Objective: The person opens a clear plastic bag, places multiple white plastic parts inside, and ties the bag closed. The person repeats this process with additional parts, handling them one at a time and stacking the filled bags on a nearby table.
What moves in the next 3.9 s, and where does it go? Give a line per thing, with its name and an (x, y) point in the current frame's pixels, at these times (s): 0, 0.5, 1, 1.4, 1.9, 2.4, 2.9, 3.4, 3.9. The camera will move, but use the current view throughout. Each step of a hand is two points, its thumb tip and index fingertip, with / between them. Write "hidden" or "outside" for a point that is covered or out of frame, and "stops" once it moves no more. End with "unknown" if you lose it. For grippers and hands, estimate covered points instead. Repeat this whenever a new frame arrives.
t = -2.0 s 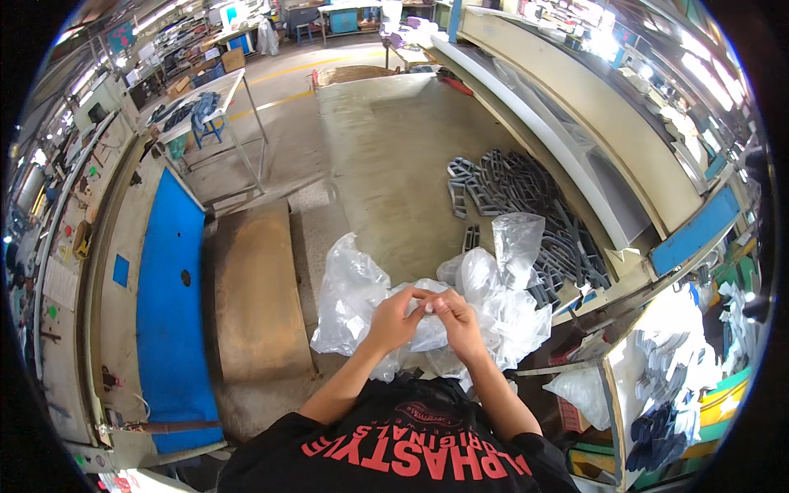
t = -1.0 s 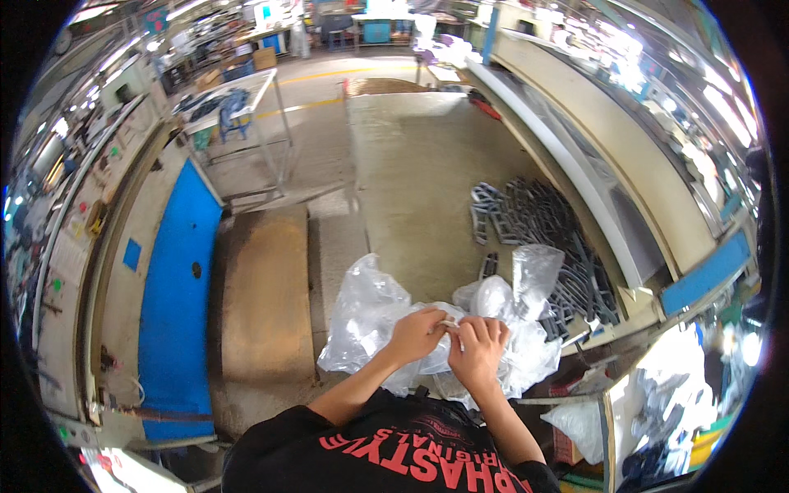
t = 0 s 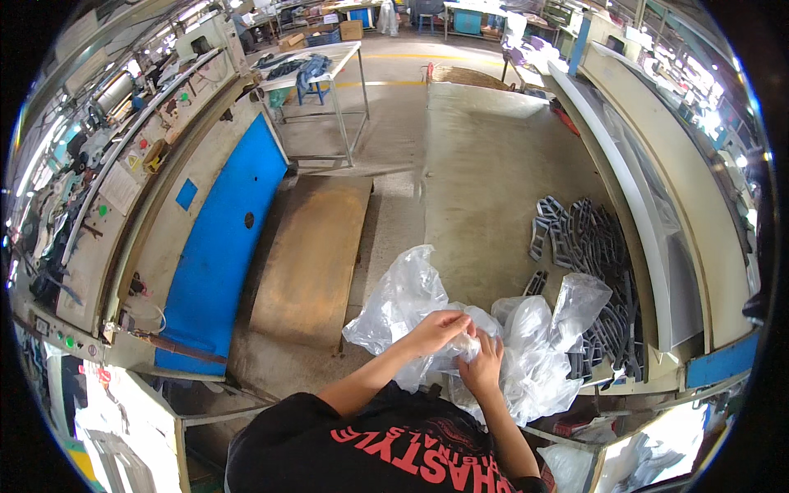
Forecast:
empty clear plastic bag: (394, 306) (381, 372) (358, 417) (283, 425) (239, 444) (208, 460) (199, 486) (194, 490) (164, 465)
small tied bag of white parts: (459, 345) (467, 307) (476, 289) stops
flat orange piece with square hole: hidden hidden hidden hidden hidden hidden (122, 378) (125, 393) (127, 396)
left hand: (463, 314)/(466, 328) (369, 351)/(374, 343) (315, 405)/(317, 399) (242, 420)/(242, 414) (218, 456)/(216, 450) (196, 467)/(191, 461) (186, 449)/(185, 444) (187, 450)/(186, 443) (163, 416)/(171, 412)
right hand: (456, 359)/(471, 335) (506, 282)/(492, 290) (509, 279)/(503, 287) (407, 317)/(403, 306) (301, 375)/(304, 375) (247, 352)/(252, 351) (135, 378)/(130, 374) (124, 384)/(125, 385) (131, 393)/(133, 391)

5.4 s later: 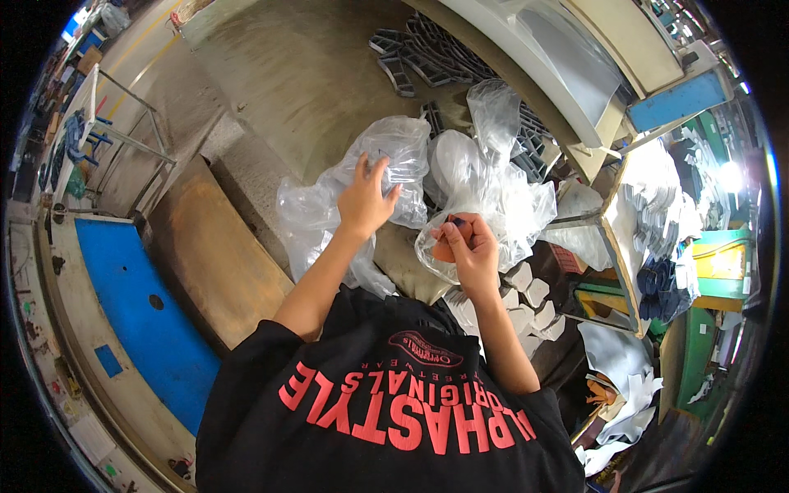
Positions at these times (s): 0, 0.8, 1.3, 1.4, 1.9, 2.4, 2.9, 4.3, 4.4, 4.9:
small tied bag of white parts: (392, 166) (370, 184) (369, 196) (366, 195) (371, 200) stops
flat orange piece with square hole: (446, 243) (388, 211) (388, 226) (379, 227) (381, 235) (384, 238) (370, 231) (367, 239) (375, 239) (373, 235)
left hand: (394, 186)/(384, 161) (352, 223)/(332, 218) (347, 239)/(350, 238) (349, 244)/(351, 244) (359, 256)/(362, 235) (356, 248)/(363, 220) (344, 241)/(362, 213) (348, 237)/(364, 214) stops
right hand: (444, 226)/(445, 220) (383, 213)/(382, 206) (381, 229)/(382, 223) (373, 229)/(374, 223) (375, 241)/(376, 236) (378, 237)/(380, 232) (373, 238)/(366, 234) (376, 245)/(373, 241) stops

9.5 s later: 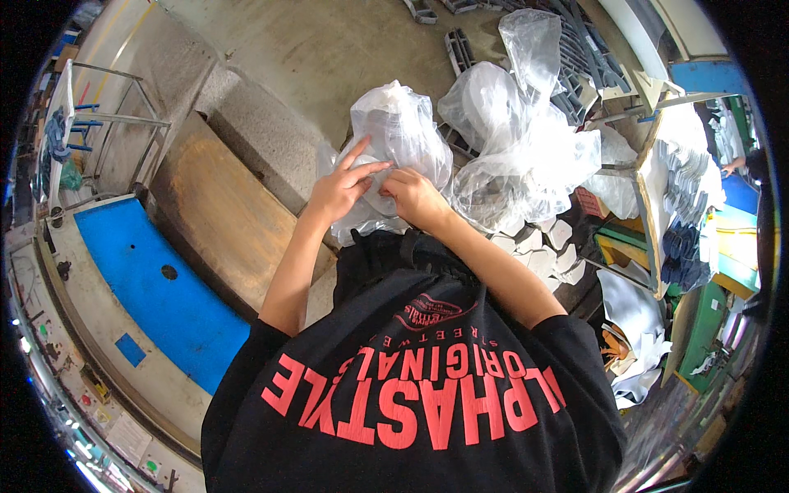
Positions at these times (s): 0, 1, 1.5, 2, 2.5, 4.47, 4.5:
empty clear plastic bag: (325, 164) (349, 230) (320, 167) (324, 171) (322, 176) (326, 198) (324, 197)
flat orange piece with square hole: (386, 191) (396, 179) (406, 185) (378, 184) (395, 169) (381, 180) (385, 181)
left hand: (369, 182)/(388, 165) (363, 194)/(377, 163) (366, 184)/(342, 192) (360, 192)/(367, 171) (356, 199)/(372, 167) (366, 218)/(366, 179) (366, 219)/(366, 180)
right hand: (395, 197)/(388, 194) (402, 180)/(398, 177) (405, 186)/(406, 182) (386, 186)/(384, 181) (389, 177)/(387, 172) (385, 187)/(384, 182) (386, 188)/(384, 183)

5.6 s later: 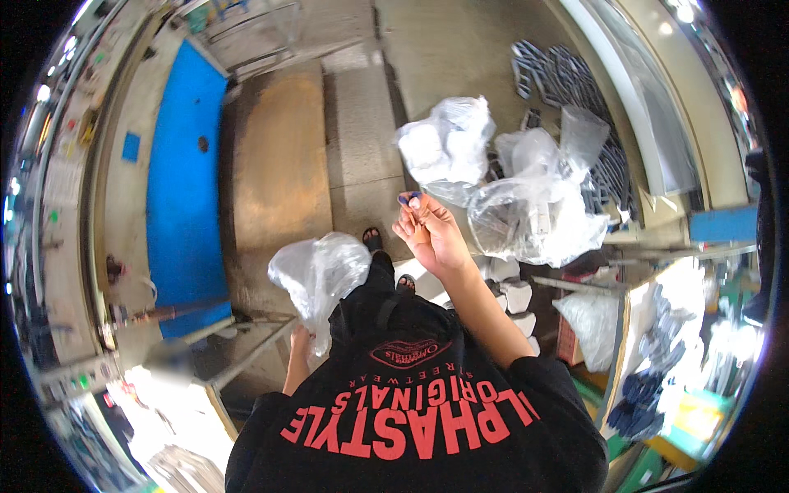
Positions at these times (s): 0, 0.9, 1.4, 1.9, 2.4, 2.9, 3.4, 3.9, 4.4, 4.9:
empty clear plastic bag: (320, 274) (349, 416) (330, 421) (314, 310) (457, 321) (491, 289) (515, 257) (444, 251) (487, 253) (465, 250)
large open bag of white parts: (536, 210) (536, 210) (536, 210) (536, 210) (536, 210) (536, 210) (536, 210) (549, 199) (547, 200) (581, 204)
flat orange piece with square hole: (411, 200) (184, 393) (154, 405) hidden hidden hidden hidden hidden hidden hidden
left hand: (308, 323)/(311, 320) (360, 421)/(364, 418) (305, 396)/(293, 386) (344, 322)/(337, 299) (389, 299)/(401, 286) (402, 275)/(408, 269) (473, 204)/(481, 154) (376, 251)/(376, 222) (424, 225)/(431, 189) (348, 208)/(364, 202)
right hand: (416, 202)/(407, 203) (188, 409)/(192, 411) (294, 369)/(296, 363) (370, 337)/(368, 326) (463, 337)/(476, 338) (520, 332)/(532, 334) (524, 293)/(528, 280) (528, 249)/(559, 213) (571, 230)/(577, 218) (596, 240)/(608, 226)

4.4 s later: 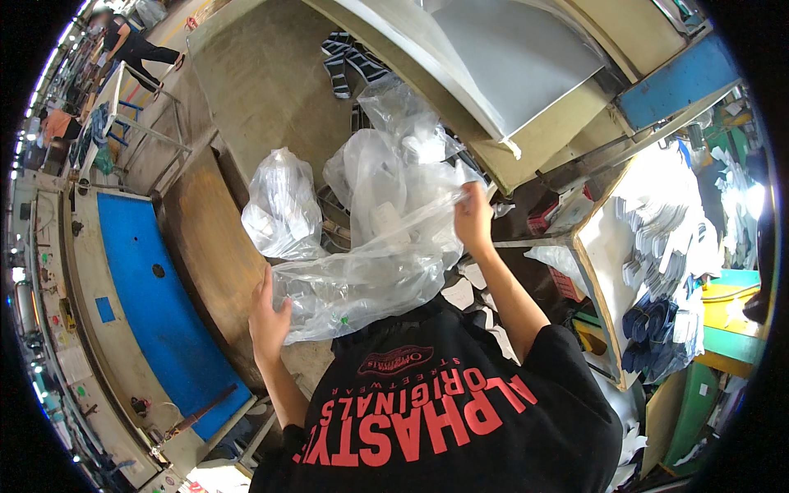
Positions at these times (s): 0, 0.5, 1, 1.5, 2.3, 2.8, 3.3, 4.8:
empty clear plastic bag: (357, 290) (326, 303) (293, 312) (268, 296) (285, 219) (301, 227) (290, 224) (325, 217)
small tied bag of white parts: (284, 207) (284, 207) (281, 205) (276, 132) (304, 121) stops
large open bag of white parts: (401, 200) (397, 210) (357, 216) stops
left hand: (282, 299)/(269, 268) (211, 324)/(218, 315) (219, 351)/(220, 335) (200, 322)/(206, 304) (202, 224)/(217, 208) (261, 195)/(276, 174) (238, 214)/(252, 204) (311, 211)/(321, 197)
right hand: (460, 207)/(460, 191) (472, 219)/(476, 197) (293, 206)/(306, 203) (290, 110)/(292, 117) (366, 272)/(357, 228) (352, 261)/(368, 247) (312, 230)/(312, 205) (330, 221)/(336, 203)

